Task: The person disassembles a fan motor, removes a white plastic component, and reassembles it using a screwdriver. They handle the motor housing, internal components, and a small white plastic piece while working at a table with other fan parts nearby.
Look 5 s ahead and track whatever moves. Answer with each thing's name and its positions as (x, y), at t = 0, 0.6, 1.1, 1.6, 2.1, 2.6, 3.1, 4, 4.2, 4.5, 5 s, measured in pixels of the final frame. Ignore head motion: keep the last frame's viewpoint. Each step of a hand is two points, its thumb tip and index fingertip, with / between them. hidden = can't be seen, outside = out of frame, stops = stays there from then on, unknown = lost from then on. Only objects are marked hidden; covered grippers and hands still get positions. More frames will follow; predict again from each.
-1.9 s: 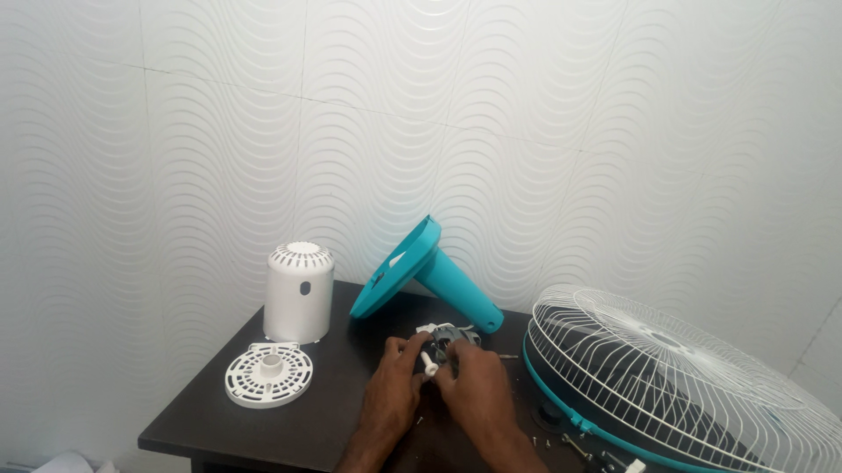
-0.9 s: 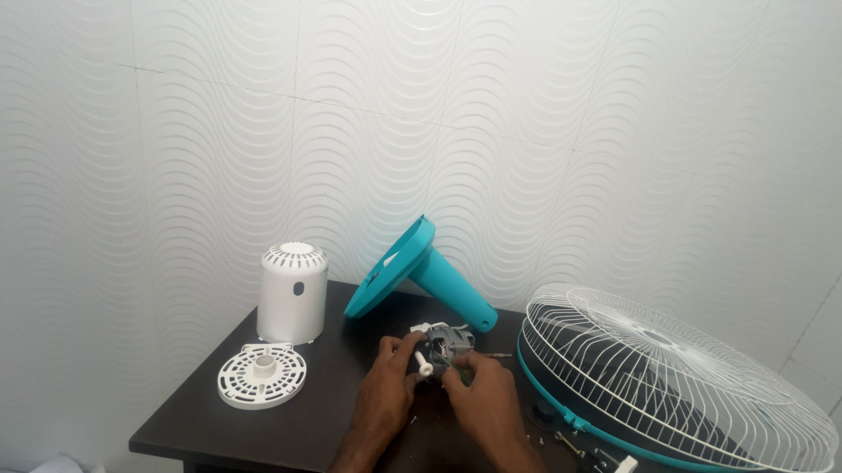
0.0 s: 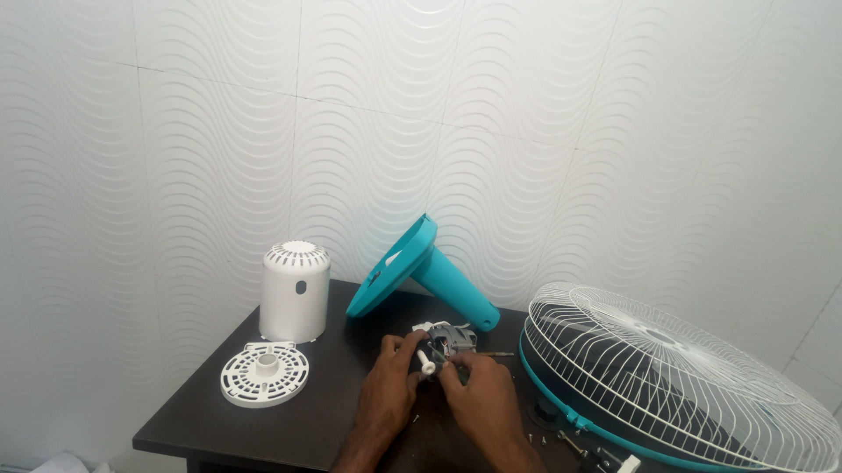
green-handled screwdriver: (454, 368) (447, 365) (444, 360) (445, 359) (455, 363) (448, 365) (438, 356) (452, 369) (441, 363) (441, 358) (447, 363)
right hand: (446, 367)/(449, 368) (441, 376)/(453, 363) (437, 362)/(446, 367) (450, 353)/(442, 370) (444, 366)/(454, 357) (443, 369)/(445, 360) (439, 359)/(438, 378) (447, 377)/(452, 366) (436, 374)/(440, 376) (444, 361)/(442, 388) (440, 368)/(453, 358)

